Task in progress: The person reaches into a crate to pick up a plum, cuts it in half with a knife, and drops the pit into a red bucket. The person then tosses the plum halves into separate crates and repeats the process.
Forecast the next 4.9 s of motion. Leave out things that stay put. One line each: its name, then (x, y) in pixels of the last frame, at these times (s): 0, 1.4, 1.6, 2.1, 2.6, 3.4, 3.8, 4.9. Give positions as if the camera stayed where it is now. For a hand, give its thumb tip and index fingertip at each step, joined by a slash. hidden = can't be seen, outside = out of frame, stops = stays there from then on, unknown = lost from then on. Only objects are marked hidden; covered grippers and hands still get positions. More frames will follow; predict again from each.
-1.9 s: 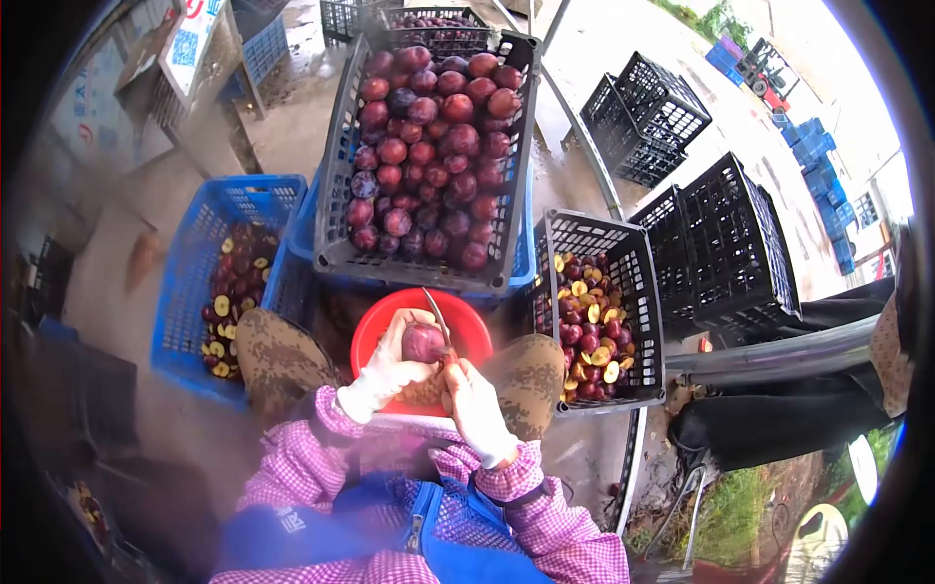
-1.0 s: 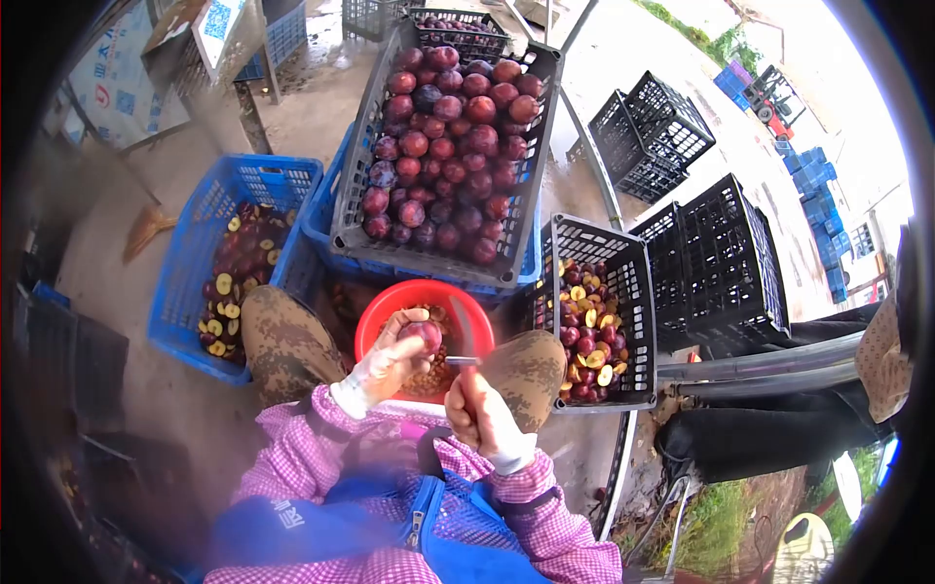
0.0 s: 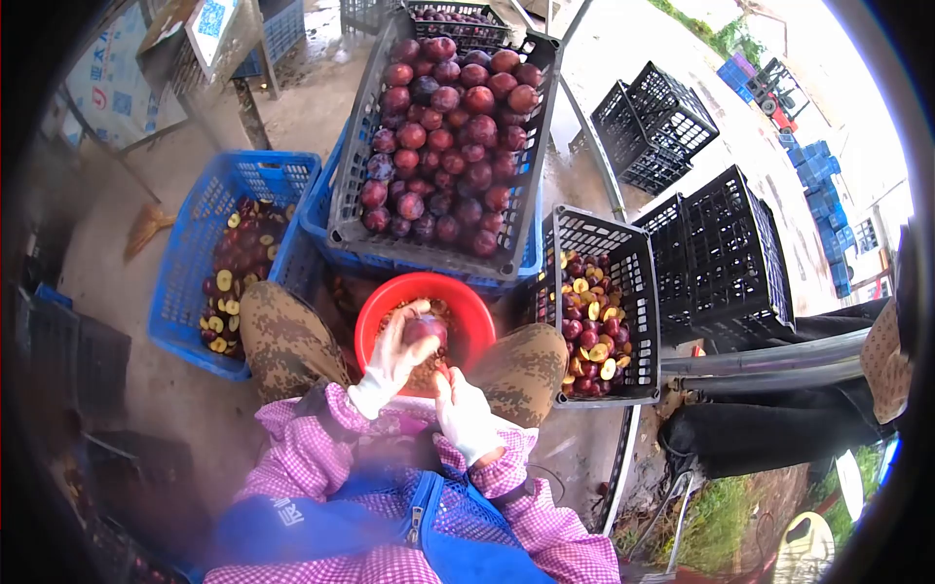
red-handled curved knife: (440, 362) (432, 337) (434, 341) (483, 329) (438, 331) (429, 209) (587, 332) (451, 355)
dark red plum: (424, 333) (428, 311) (434, 309) (415, 281) (437, 377) hidden hidden hidden
purple plum: hidden hidden hidden hidden hidden hidden (419, 188) (435, 344)
left hand: (425, 329)/(426, 304) (424, 303)/(436, 298) (438, 303)/(443, 294) (395, 269)/(415, 265) (422, 330)/(444, 360) (397, 304)/(421, 306) (432, 188)/(417, 169) (448, 369)/(442, 320)
right hand: (434, 370)/(443, 370) (431, 353)/(441, 355) (431, 351)/(441, 354) (475, 348)/(472, 344) (448, 336)/(459, 340) (414, 250)/(402, 234) (561, 344)/(553, 345) (451, 368)/(460, 366)

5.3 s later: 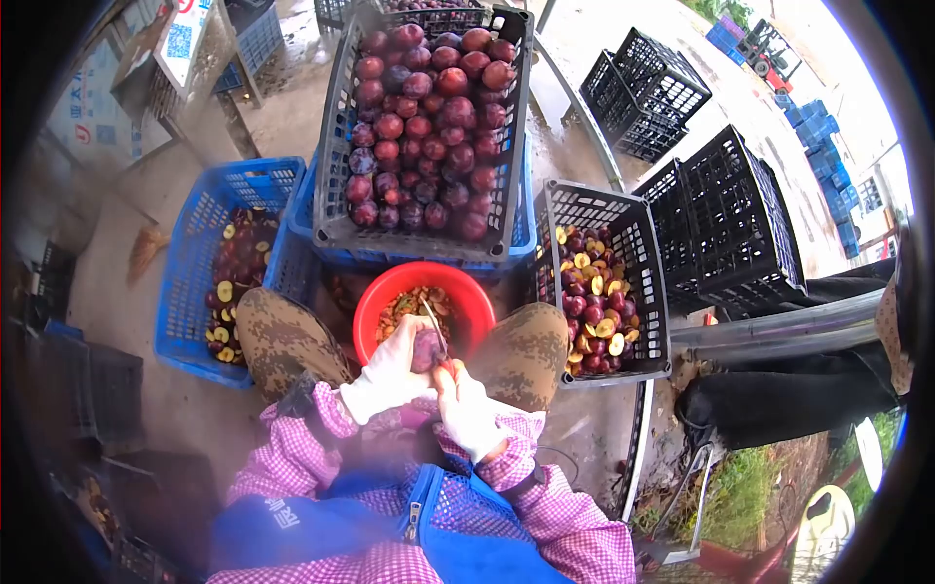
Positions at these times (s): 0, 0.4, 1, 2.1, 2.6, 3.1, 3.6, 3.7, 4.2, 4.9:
red-handled curved knife: (441, 345) (454, 375) (443, 363) (431, 340) (425, 340) (418, 340) (431, 309) (417, 327) (496, 291) (492, 315)
purple plum: (427, 349) (426, 352) (416, 322) (427, 306) (420, 306) (407, 294) (432, 366) (429, 377) (449, 348) hidden
left hand: (442, 372)/(430, 320) (433, 374)/(440, 326) (418, 328)/(427, 301) (419, 294)/(440, 288) (416, 296)/(431, 278) (373, 265)/(414, 278) (424, 322)/(435, 336) (420, 318)/(430, 347) (420, 315)/(442, 356) (480, 223)/(493, 207)
right hand: (436, 362)/(440, 368) (466, 378)/(463, 409) (447, 377)/(451, 377) (427, 355)/(429, 347) (420, 352)/(422, 347) (415, 355)/(428, 350) (437, 323)/(451, 322) (429, 334)/(447, 333) (479, 304)/(464, 311) (465, 325)/(461, 299)

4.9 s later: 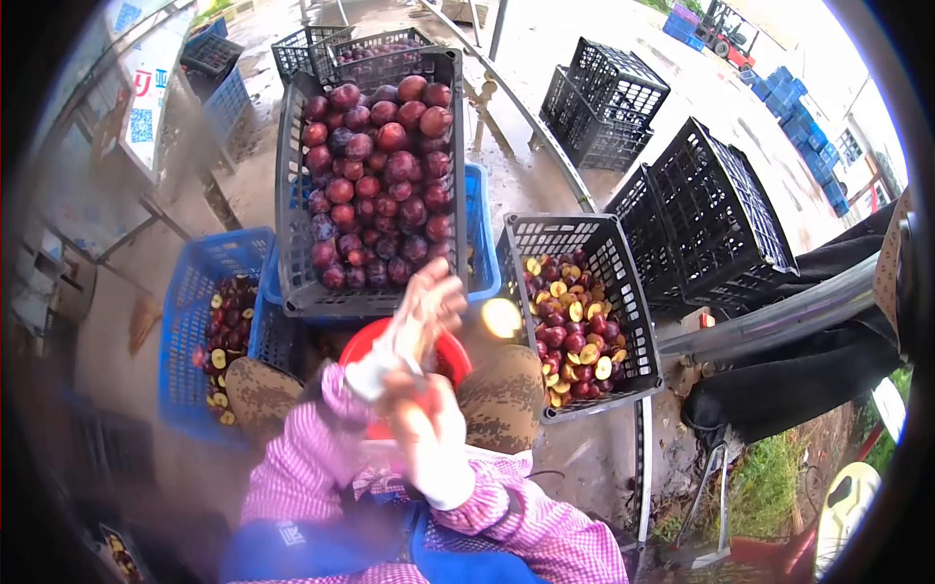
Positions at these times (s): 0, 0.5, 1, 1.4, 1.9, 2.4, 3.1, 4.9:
red-handled curved knife: (425, 380) (486, 374) (435, 375) (416, 404) (400, 408) (411, 414) (394, 398) (374, 390)
dark red plum: (431, 272) (430, 269) (411, 370) (400, 394) (379, 387) (376, 383) (376, 380) (392, 432)
left hand: (418, 285)/(436, 264) (438, 274)/(419, 253) (421, 381)/(408, 344) (411, 407)/(398, 369) (387, 399)/(381, 364) (374, 390)/(383, 361) (382, 379)/(381, 359) (387, 392)/(404, 397)
right hand: (398, 393)/(395, 368) (480, 397)/(473, 387) (439, 395)/(435, 404) (411, 413)/(424, 409) (408, 415)/(409, 444) (411, 424)/(422, 422) (395, 414)/(405, 404) (388, 390)/(407, 388)

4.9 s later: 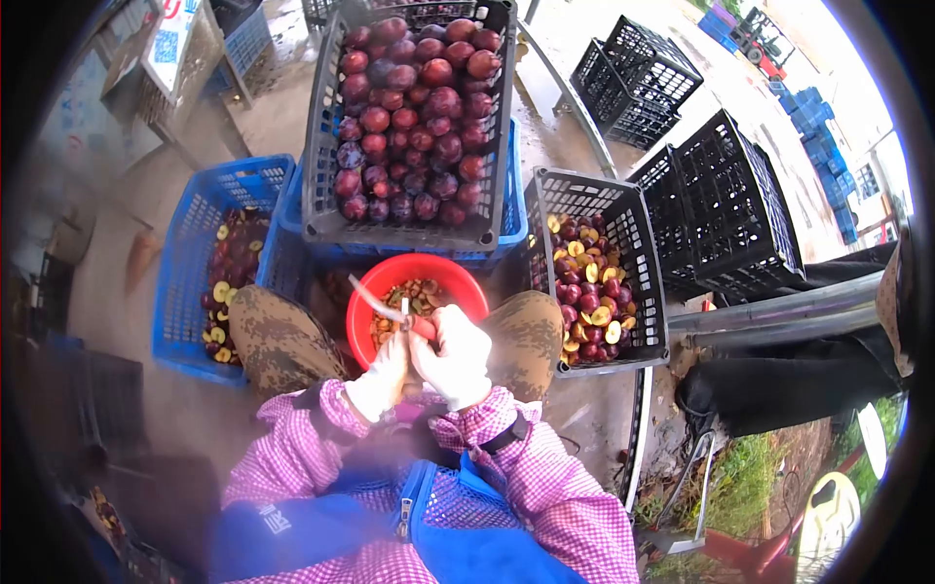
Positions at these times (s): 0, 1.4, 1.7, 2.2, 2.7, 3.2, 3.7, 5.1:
red-handled curved knife: (402, 318) (530, 325) (514, 305) (446, 303) (428, 337) (445, 335) (428, 352) (418, 349)
purple plum: hidden (442, 186) (453, 197) (429, 300) (413, 331) (399, 313) (405, 321) (403, 313)
left hand: (411, 324)/(426, 332) (451, 195)/(431, 167) (454, 211)/(446, 173) (441, 316)/(430, 274) (421, 346)/(414, 304) (409, 328)/(396, 284) (409, 335)/(381, 285) (404, 307)/(408, 290)
right hand: (418, 319)/(437, 319) (514, 340)/(503, 334) (510, 318)/(494, 320) (445, 321)/(448, 327) (418, 347)/(428, 341) (447, 344)/(440, 374) (429, 367)/(443, 367) (414, 357)/(420, 355)

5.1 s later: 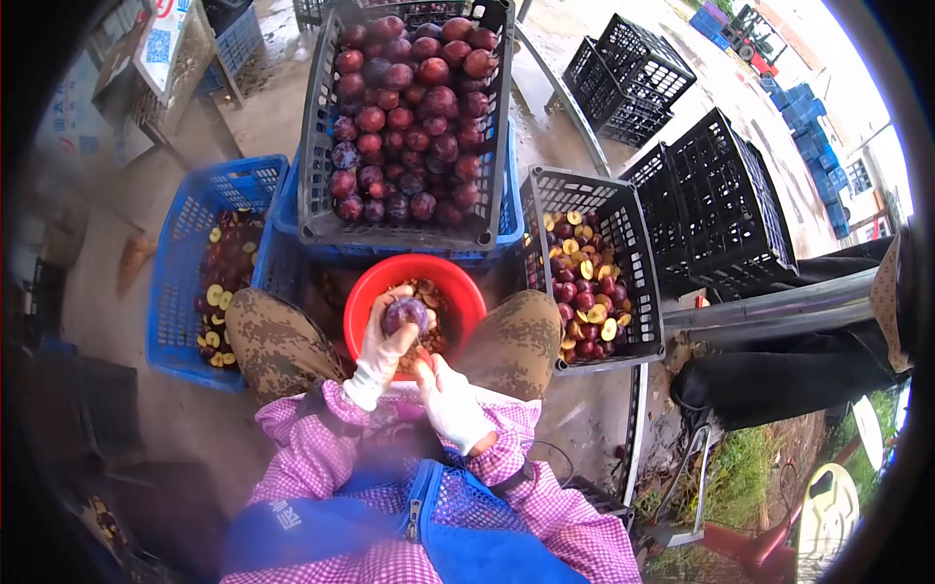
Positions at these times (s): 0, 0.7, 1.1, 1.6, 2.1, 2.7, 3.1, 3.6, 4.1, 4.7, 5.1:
red-handled curved knife: (419, 350) (414, 351) (412, 350) (429, 287) (470, 277) (512, 250) (650, 268) (592, 300) (456, 301) (432, 326) (428, 345)
purple plum: (405, 315) (398, 313) (391, 300) (417, 347) (432, 330) (373, 303) hidden hidden hidden hidden hidden
dark red plum: hidden hidden hidden hidden hidden hidden hidden (463, 193) (433, 294) (413, 326) (387, 307)
left hand: (406, 310)/(409, 291) (400, 304)/(401, 288) (365, 282)/(397, 290) (411, 337)/(407, 319) (396, 302)/(425, 337) (351, 276)/(381, 285) (376, 191)/(387, 190) (472, 196)/(452, 173) (437, 318)/(438, 265) (408, 336)/(414, 300) (385, 319)/(391, 278)
right hand: (416, 359)/(422, 357) (407, 358)/(414, 352) (407, 356)/(422, 358) (421, 306)/(433, 313) (468, 286)/(442, 293) (519, 260)/(490, 259) (628, 273)/(619, 267) (583, 306)/(569, 304) (457, 316)/(452, 329) (429, 335)/(425, 359) (429, 358)/(433, 355)

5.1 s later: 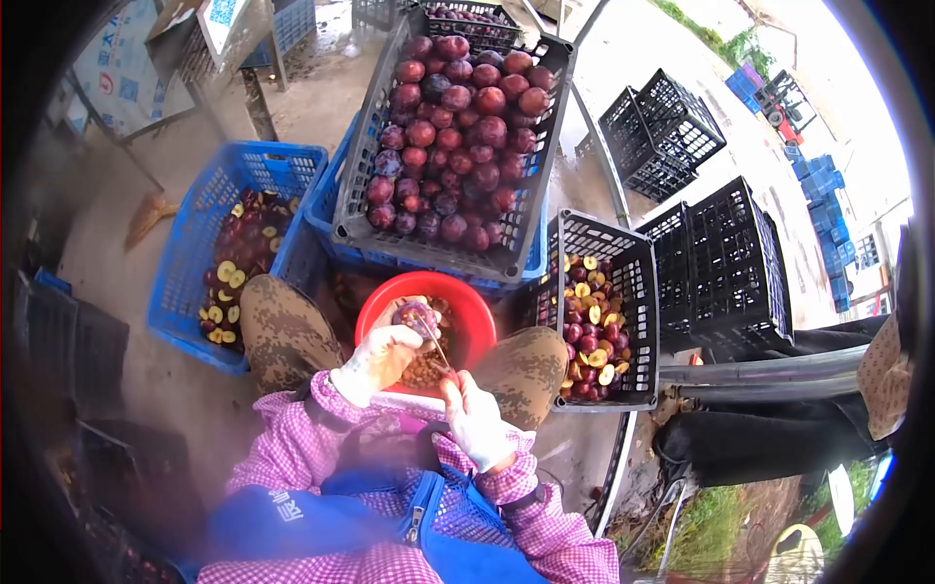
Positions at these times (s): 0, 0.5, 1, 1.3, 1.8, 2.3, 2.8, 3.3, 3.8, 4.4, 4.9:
red-handled curved knife: (446, 364) (449, 367) (437, 348) (434, 348) (437, 350) (485, 301) (447, 340) (478, 245) (599, 358) (534, 332) (466, 320)
dark red plum: (415, 321) (426, 326) (429, 318) (430, 320) (426, 319) (446, 335) (440, 379) hidden hidden hidden hidden
dark red plum: hidden hidden hidden hidden hidden hidden hidden hidden (488, 236) (488, 251) (432, 327)
left hand: (412, 332)/(422, 294) (429, 334)/(433, 307) (423, 311)/(440, 309) (421, 307)/(444, 313) (435, 317)/(432, 294) (436, 316)/(446, 309) (434, 342)/(437, 390) (420, 301)/(459, 302) (477, 233)/(492, 215) (485, 247)/(489, 235) (438, 337)/(433, 288)
right hand: (446, 377)/(448, 374) (444, 375)/(450, 370) (434, 361)/(446, 354) (432, 360)/(440, 358) (434, 359)/(445, 357) (475, 321)/(481, 315) (450, 351)/(459, 350) (462, 274)/(437, 255) (583, 362)/(567, 353) (528, 343)/(513, 343) (462, 334)/(446, 345)

